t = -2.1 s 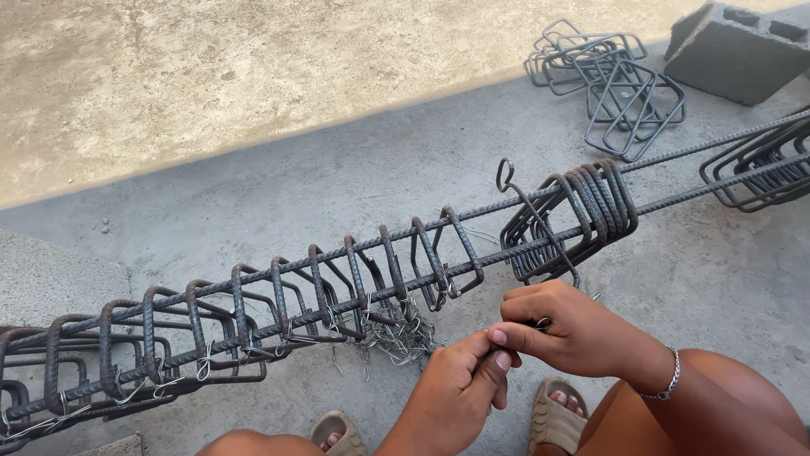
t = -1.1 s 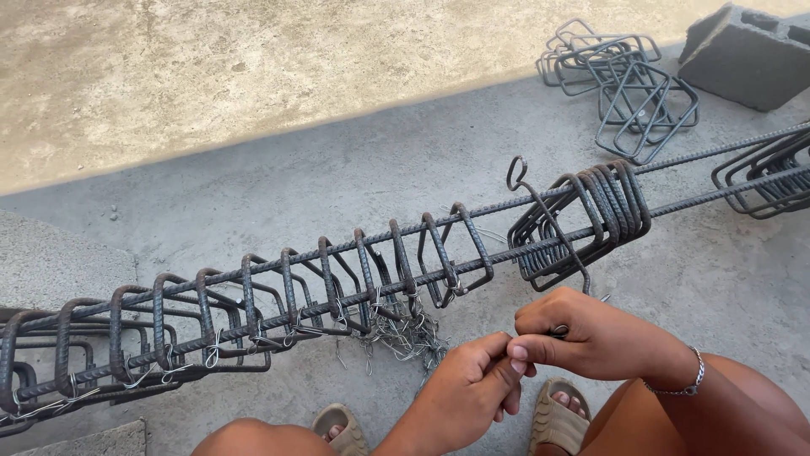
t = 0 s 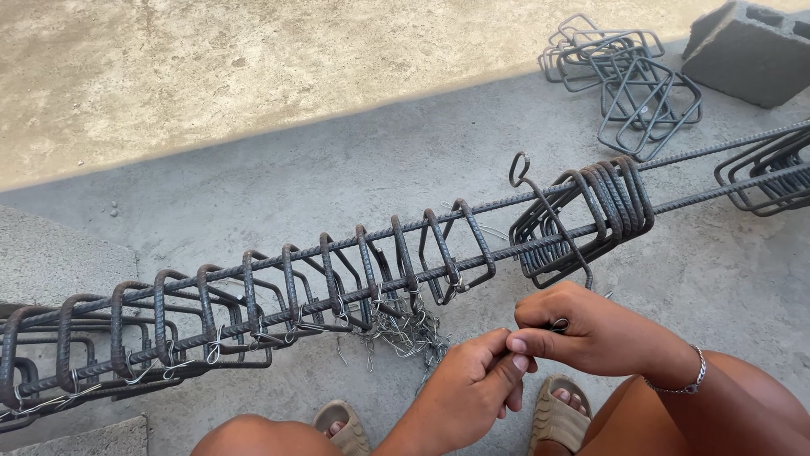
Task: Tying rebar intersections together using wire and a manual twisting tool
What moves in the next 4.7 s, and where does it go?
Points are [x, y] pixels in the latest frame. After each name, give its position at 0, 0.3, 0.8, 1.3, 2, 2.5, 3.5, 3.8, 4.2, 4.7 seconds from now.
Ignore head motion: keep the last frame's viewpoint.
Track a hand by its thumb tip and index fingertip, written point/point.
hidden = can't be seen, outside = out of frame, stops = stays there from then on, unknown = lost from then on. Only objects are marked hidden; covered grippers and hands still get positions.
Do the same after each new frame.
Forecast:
folded piece of tie wire: [529, 341] [529, 341] [525, 347] [527, 343] [528, 344] [540, 364] [540, 327] stops
left hand: [518, 360]/[530, 373] [519, 355]/[530, 373] [521, 365]/[522, 375] [526, 362]/[530, 370] [528, 364]/[535, 367] [533, 390]/[542, 382] [511, 355]/[528, 354] stops
right hand: [511, 346]/[546, 357] [511, 347]/[546, 358] [514, 339]/[554, 352] [516, 332]/[556, 350] [519, 329]/[561, 349] [541, 358]/[581, 363] [540, 305]/[578, 332] stops

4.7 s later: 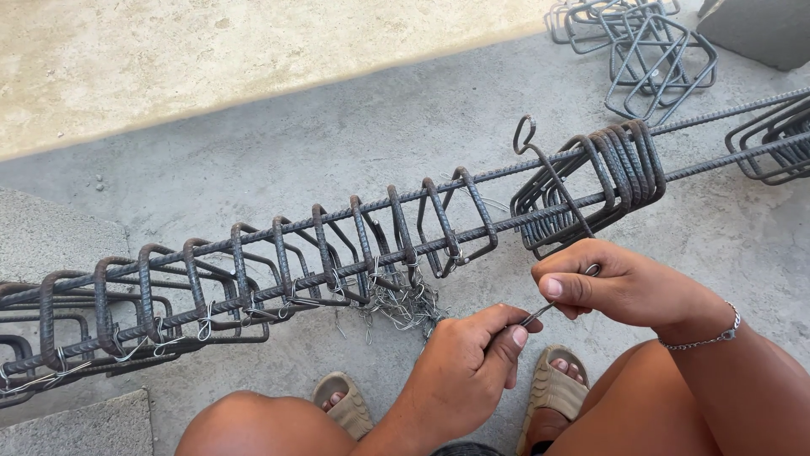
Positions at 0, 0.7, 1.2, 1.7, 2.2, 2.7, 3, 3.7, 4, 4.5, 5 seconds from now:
folded piece of tie wire: [548, 307] [549, 307] [548, 307] [549, 307] [549, 307] [535, 297] [535, 302] [535, 309] [529, 306] [528, 318] [510, 334]
left hand: [518, 332]/[538, 336] [517, 331]/[537, 338] [517, 333]/[536, 334] [516, 333]/[536, 337] [517, 333]/[540, 339] [520, 331]/[539, 327] [519, 336]/[536, 350] [528, 338]/[549, 360] [523, 346]/[536, 334] [532, 358]/[542, 381] [521, 352]/[538, 376]
right hand: [545, 283]/[585, 311] [543, 284]/[584, 315] [543, 282]/[586, 311] [542, 285]/[583, 314] [544, 287]/[582, 315] [514, 270]/[500, 294] [504, 282]/[495, 301] [497, 294]/[473, 286] [503, 282]/[474, 280] [498, 293]/[472, 293] [486, 299]/[450, 287]

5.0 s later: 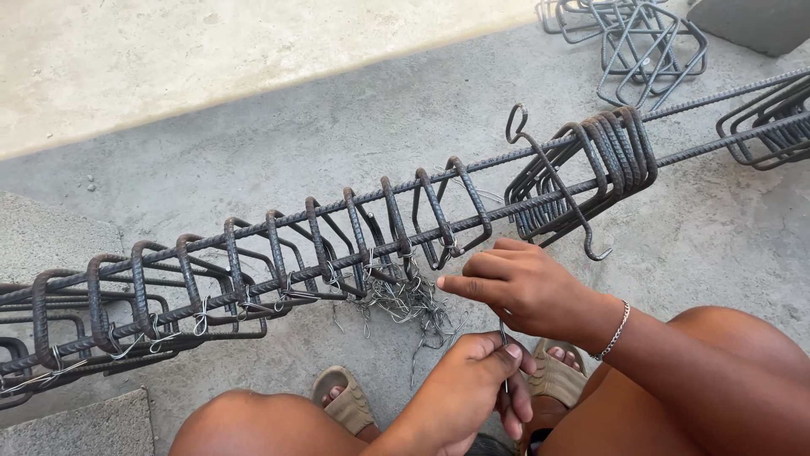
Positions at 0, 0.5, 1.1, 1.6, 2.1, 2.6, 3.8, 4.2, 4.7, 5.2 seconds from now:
steel hook twisting tool with loop handle: [563, 187] [563, 187] [563, 187] [563, 187] [563, 187] [563, 187] [563, 187] [563, 187] [545, 188] [569, 182]
folded piece of tie wire: [502, 328] [488, 334] [493, 298] [481, 261] [521, 335] hidden [508, 347] [474, 270] [461, 229] [498, 242]
left hand: [514, 346]/[531, 369] [495, 344]/[512, 374] [501, 318]/[498, 307] [474, 270]/[471, 273] [513, 341]/[506, 340] [498, 353]/[493, 348] [493, 362]/[489, 353] [464, 254]/[459, 254] [462, 223]/[455, 221] [503, 272]/[508, 263]
right hand: [478, 295]/[442, 283] [464, 314]/[449, 304] [485, 289]/[457, 272] [558, 208]/[538, 191] [487, 185]/[476, 174] [461, 193]/[444, 152] [459, 193]/[445, 158] [534, 147]/[524, 116] [532, 188]/[521, 166] [576, 170]/[541, 156]

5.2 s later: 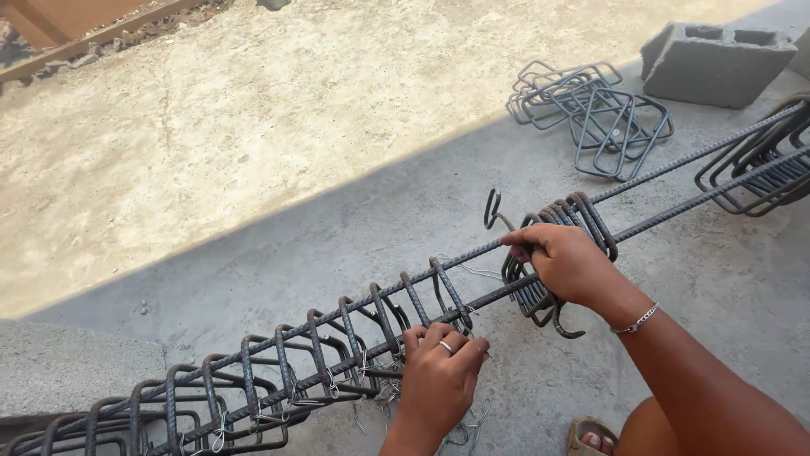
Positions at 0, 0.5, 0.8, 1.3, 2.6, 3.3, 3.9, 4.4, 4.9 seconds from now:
steel hook twisting tool with loop handle: [534, 263] [553, 273] [518, 343] [553, 280] [477, 292] [483, 289] [514, 271] [574, 360] [559, 371]
folded piece of tie wire: [475, 327] [465, 319] [462, 319] [466, 319] [464, 321] [460, 321] [453, 322] [460, 321] [461, 308]
left hand: [484, 355]/[486, 346] [469, 359]/[474, 342] [466, 359]/[472, 344] [464, 353]/[471, 344] [468, 353]/[470, 341] [458, 351]/[467, 339] [465, 351]/[469, 340] [462, 351]/[471, 339] [464, 343]/[469, 337]
right hand: [536, 253]/[505, 244] [561, 260]/[558, 274] [516, 306]/[509, 319] [534, 305]/[522, 284] [467, 280]/[470, 275] [464, 286]/[467, 282] [509, 281]/[501, 218] [537, 339]/[509, 312] [520, 357]/[494, 340]

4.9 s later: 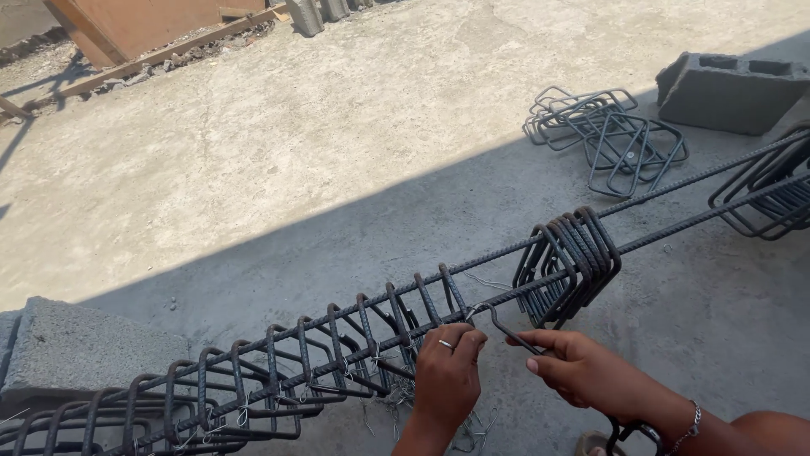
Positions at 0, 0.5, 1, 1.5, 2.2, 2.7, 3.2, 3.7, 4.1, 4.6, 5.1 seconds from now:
steel hook twisting tool with loop handle: [567, 372] [550, 395] [489, 406] [447, 423] [441, 437] [449, 437] [480, 441] [471, 441] [475, 438] outside [506, 391]
folded piece of tie wire: [475, 312] [465, 313] [461, 318] [459, 317] [460, 336] [469, 342] [482, 337] [473, 346] [468, 334] [461, 319] [454, 304]
rectangular rebar stirrup: [456, 296] [456, 296] [476, 314] [481, 315] [475, 319] [494, 320] [486, 327] [489, 335] [477, 333] [462, 332] [445, 286]
left hand: [477, 345]/[482, 339] [459, 316]/[464, 316] [463, 290]/[469, 293] [488, 307]/[484, 283] [491, 335]/[465, 328] [505, 335]/[482, 326] [499, 326]/[472, 336] [505, 346]/[469, 342] [461, 326]/[466, 351] [459, 333]/[448, 330] [455, 291]/[443, 264]
right hand: [532, 362]/[507, 345] [549, 392]/[512, 375] [487, 432]/[482, 391] outside/[455, 402] outside/[451, 411] outside/[457, 410] outside/[477, 403] outside/[479, 404] outside/[477, 396] outside/[467, 380] outside/[500, 377]

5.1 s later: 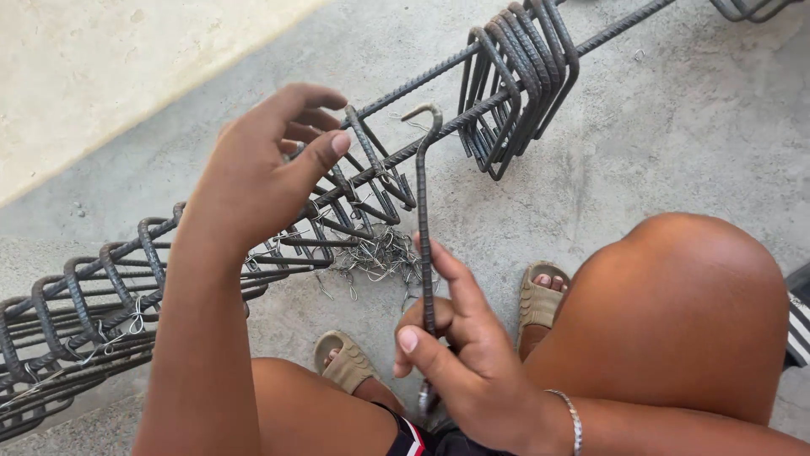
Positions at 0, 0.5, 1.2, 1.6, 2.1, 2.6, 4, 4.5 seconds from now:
steel hook twisting tool with loop handle: [425, 260] [372, 52] [298, 81] [269, 90] [350, 77] [365, 111] [368, 82] [371, 110]
rectangular rebar stirrup: [380, 156] [380, 156] [380, 156] [380, 156] [380, 156] [367, 139] [338, 141] [347, 141]
left hand: [351, 140]/[338, 104] [234, 166]/[234, 156] [256, 139]/[259, 136] [329, 174]/[298, 111] [377, 184]/[312, 104] [360, 181]/[321, 108] [284, 155]/[278, 120] [312, 160]/[314, 124]
right hand: [410, 338]/[420, 243] [392, 62]/[358, 43] [287, 48]/[332, 90] [234, 79]/[311, 138] [336, 80]/[334, 87] [348, 132]/[357, 110] [363, 85]/[364, 88] [353, 133]/[353, 119]

